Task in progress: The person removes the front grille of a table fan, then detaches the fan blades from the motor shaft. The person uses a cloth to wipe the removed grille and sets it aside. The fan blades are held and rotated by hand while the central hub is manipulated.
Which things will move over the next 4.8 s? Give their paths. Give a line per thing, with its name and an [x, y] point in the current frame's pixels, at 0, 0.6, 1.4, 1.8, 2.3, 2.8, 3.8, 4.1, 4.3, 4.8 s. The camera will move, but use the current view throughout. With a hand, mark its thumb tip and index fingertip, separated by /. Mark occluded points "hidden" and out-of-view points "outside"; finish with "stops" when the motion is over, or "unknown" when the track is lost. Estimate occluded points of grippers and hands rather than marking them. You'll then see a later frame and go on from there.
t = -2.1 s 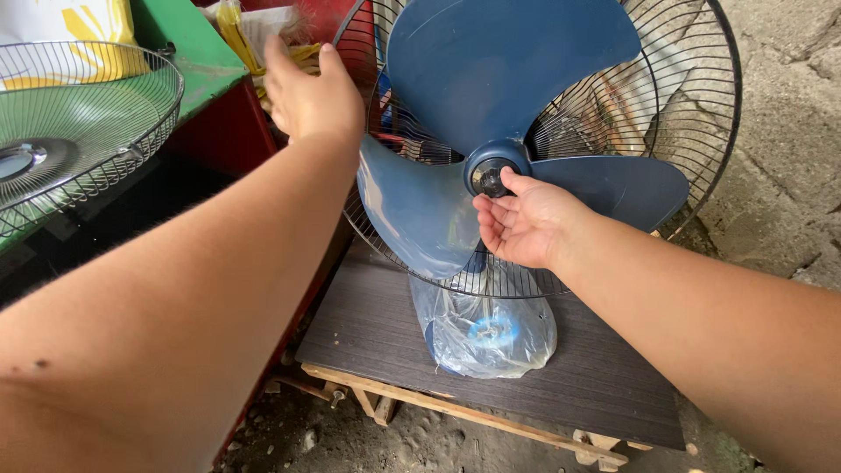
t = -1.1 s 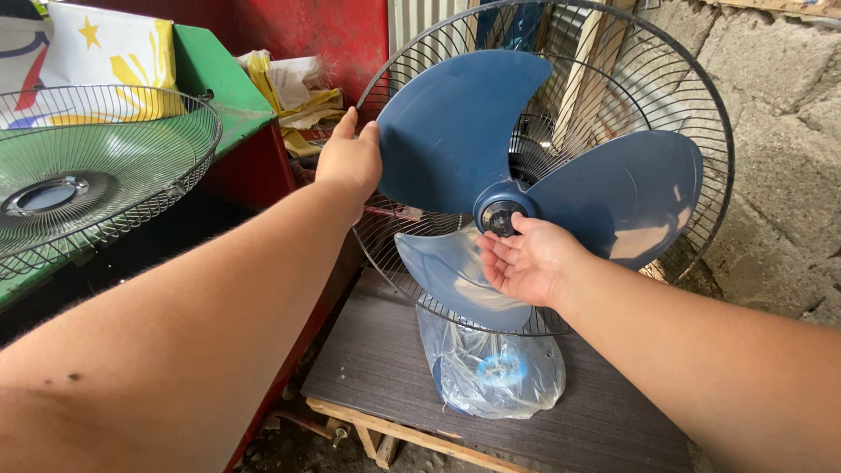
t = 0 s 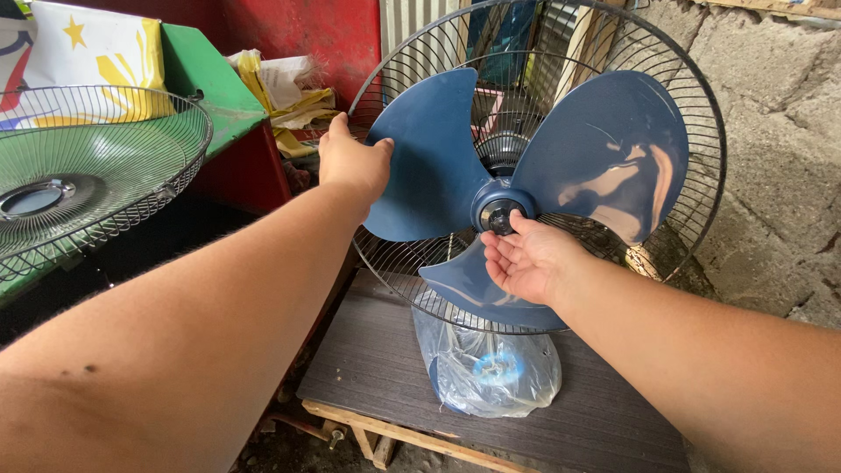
left hand: [389, 142]/[338, 111] [383, 140]/[342, 114] [375, 151]/[339, 122] [376, 153]/[339, 118] [376, 149]/[343, 123] [376, 148]/[346, 126] [377, 154]/[340, 123] [379, 151]/[336, 121] [379, 149]/[327, 117] [512, 201]/[455, 219]
right hand: [511, 212]/[491, 231] [511, 202]/[483, 227] [497, 203]/[492, 224] [495, 202]/[493, 224] [493, 202]/[489, 226] [498, 203]/[484, 239] [484, 211]/[502, 249] [546, 161]/[568, 141] [607, 105]/[633, 60] [627, 99]/[651, 82]

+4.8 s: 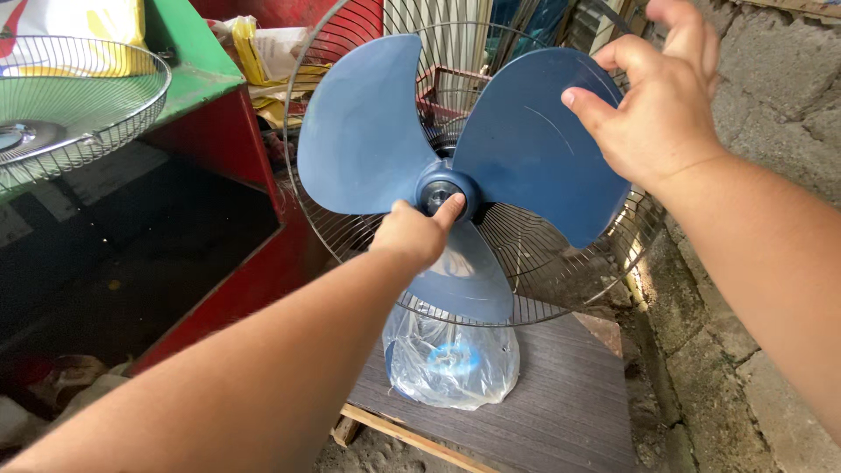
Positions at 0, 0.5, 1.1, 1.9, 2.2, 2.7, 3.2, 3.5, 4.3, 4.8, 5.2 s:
left hand: [460, 197]/[408, 210] [455, 192]/[422, 215] [449, 189]/[422, 218] [465, 208]/[420, 215] [469, 197]/[427, 207] [467, 206]/[426, 217] [465, 190]/[420, 220] [442, 187]/[417, 222] [413, 192]/[416, 222] [430, 189]/[407, 216] [413, 190]/[416, 220]
right hand: [576, 97]/[602, 81] [565, 96]/[589, 69] [566, 93]/[589, 76] [564, 93]/[590, 77] [565, 97]/[610, 83] [535, 75]/[547, 36] [519, 103]/[543, 63] [500, 90]/[532, 63] [490, 82]/[532, 74] [488, 81]/[523, 70] [486, 77]/[525, 69]

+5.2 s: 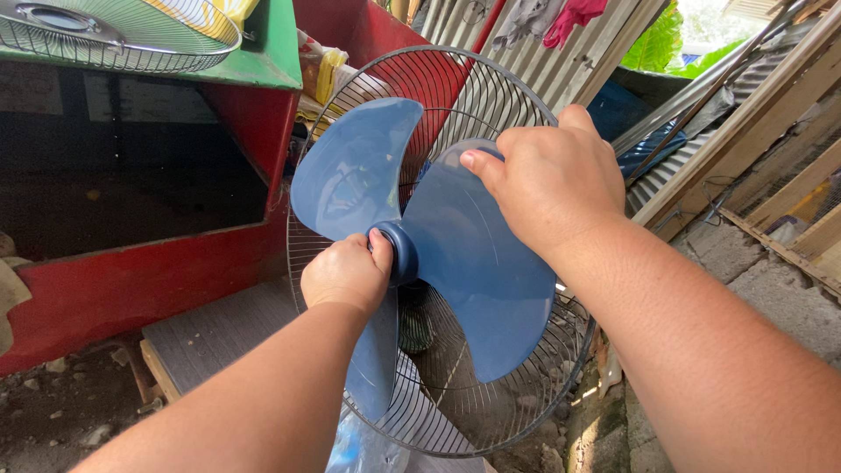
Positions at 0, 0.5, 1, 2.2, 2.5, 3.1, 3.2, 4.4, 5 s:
black blade lock nut: [378, 250] [377, 246] [384, 247] [379, 255] [388, 256] [390, 252] [389, 252] [398, 250] [398, 250]
left hand: [375, 232]/[367, 262] [369, 229]/[368, 257] [377, 216]/[367, 269] [386, 247]/[351, 260] [362, 228]/[359, 262] [390, 232]/[366, 255] [391, 234]/[366, 255] [414, 248]/[375, 232] [371, 224]/[375, 244]
right hand: [465, 159]/[510, 171] [463, 157]/[505, 168] [465, 155]/[507, 167] [470, 161]/[511, 163] [474, 158]/[516, 158] [479, 157]/[519, 154] [478, 157]/[518, 153] [508, 177]/[520, 135] [460, 244]/[467, 225]

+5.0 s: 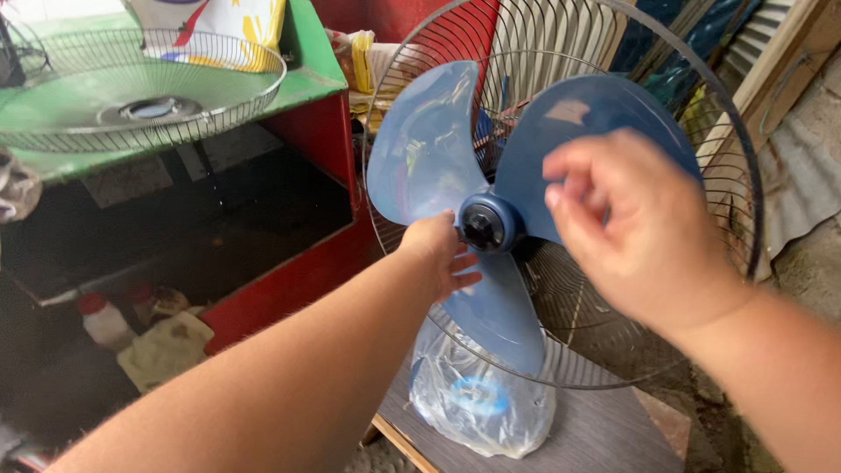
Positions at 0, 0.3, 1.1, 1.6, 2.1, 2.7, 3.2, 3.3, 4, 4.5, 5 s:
blue three-blade fan propeller: [491, 201] [482, 200] [465, 193] [460, 197] [465, 198] [484, 205] [478, 200] stops
black blade lock nut: [482, 227] [488, 230] stops
left hand: [451, 211]/[457, 228] [447, 211]/[472, 223] [444, 213]/[473, 224] [456, 211]/[473, 223] [457, 207]/[475, 226] [482, 210]/[484, 249] [476, 212]/[481, 252] stops
right hand: [560, 204]/[562, 184] [493, 246]/[493, 264] [507, 228]/[488, 252] [503, 228]/[489, 243] [507, 236]/[482, 248] [512, 238]/[469, 248] [512, 234]/[474, 252] [511, 226]/[477, 255] [502, 228]/[480, 249] [506, 239]/[477, 264] [506, 236]/[489, 260]

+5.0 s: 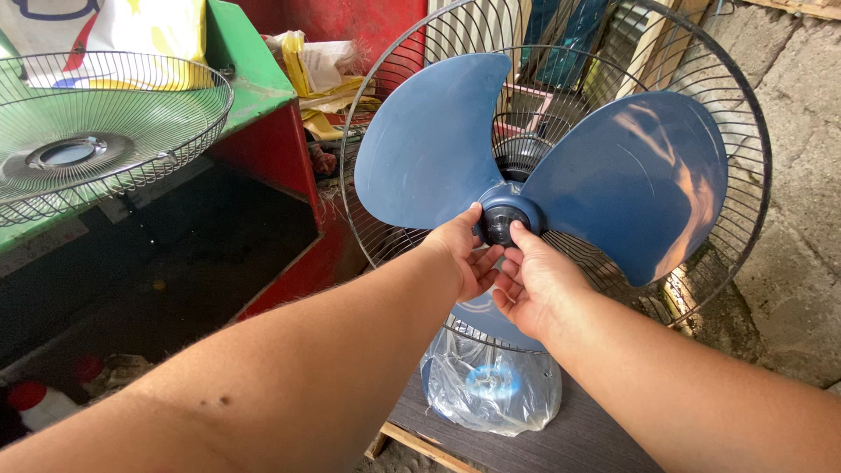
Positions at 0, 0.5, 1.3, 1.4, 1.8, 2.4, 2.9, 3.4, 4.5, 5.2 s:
black blade lock nut: [501, 226] [499, 226] [506, 227] [505, 228] [506, 228] [504, 227] [501, 231] [502, 231] [488, 221] [483, 224]
left hand: [476, 204]/[485, 239] [476, 204]/[484, 238] [479, 203]/[485, 238] [480, 204]/[485, 238] [480, 204]/[485, 239] [482, 199]/[488, 239] [492, 195]/[494, 243] [491, 194]/[488, 241] [474, 180]/[493, 237] [475, 181]/[487, 234]
right hand: [518, 224]/[503, 250] [512, 223]/[505, 250] [520, 225]/[499, 248] [518, 218]/[505, 249] [519, 228]/[502, 244] [517, 223]/[494, 242] [511, 219]/[489, 245] [509, 221]/[494, 248] [488, 213]/[481, 243] [489, 213]/[476, 236]

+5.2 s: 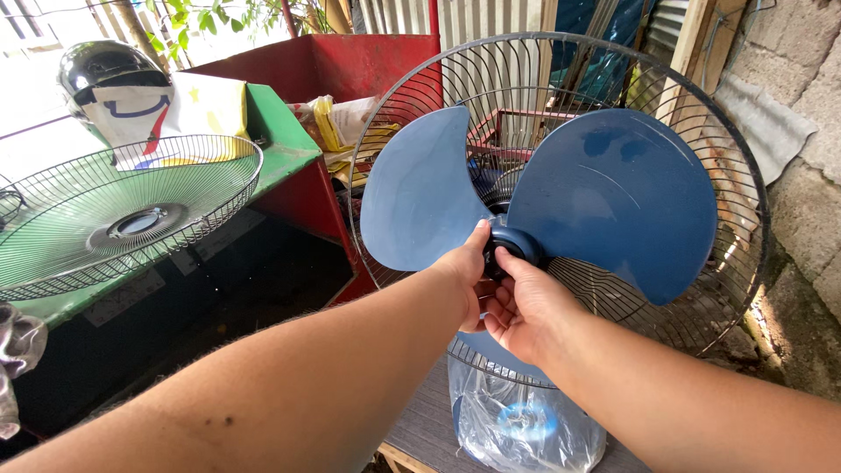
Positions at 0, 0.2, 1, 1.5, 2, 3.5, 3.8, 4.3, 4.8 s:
right hand: [503, 249]/[494, 273] [514, 266]/[491, 281] [516, 250]/[505, 281] [518, 266]/[496, 288] [511, 258]/[496, 276] [515, 258]/[491, 275] [506, 243]/[497, 276] [514, 261]/[502, 278] [509, 260]/[474, 274]

